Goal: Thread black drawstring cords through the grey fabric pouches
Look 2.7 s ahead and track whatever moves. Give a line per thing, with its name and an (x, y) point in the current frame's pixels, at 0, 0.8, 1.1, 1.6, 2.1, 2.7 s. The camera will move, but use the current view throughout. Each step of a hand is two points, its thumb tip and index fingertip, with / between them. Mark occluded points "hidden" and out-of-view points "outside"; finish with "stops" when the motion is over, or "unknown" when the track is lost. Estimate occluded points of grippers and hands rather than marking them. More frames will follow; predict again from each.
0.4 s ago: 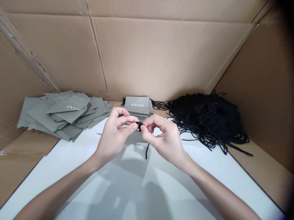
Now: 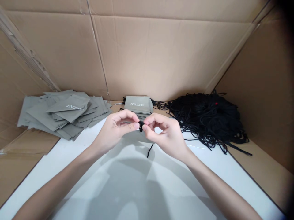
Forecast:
grey fabric pouch: (136, 136) (136, 138) (136, 136) (134, 136) (143, 146) (138, 171)
black drawstring cord: (141, 125) (141, 121) (140, 121) (141, 122) (136, 121) (141, 123)
left hand: (142, 123)/(138, 124) (141, 124)/(142, 121) (138, 123)/(139, 121) (137, 119)/(139, 125) (131, 116)/(131, 121) (137, 123)/(136, 122)
right hand: (143, 128)/(145, 129) (143, 124)/(144, 128) (142, 125)/(141, 128) (137, 129)/(136, 129) (141, 126)/(142, 132) (143, 125)/(146, 134)

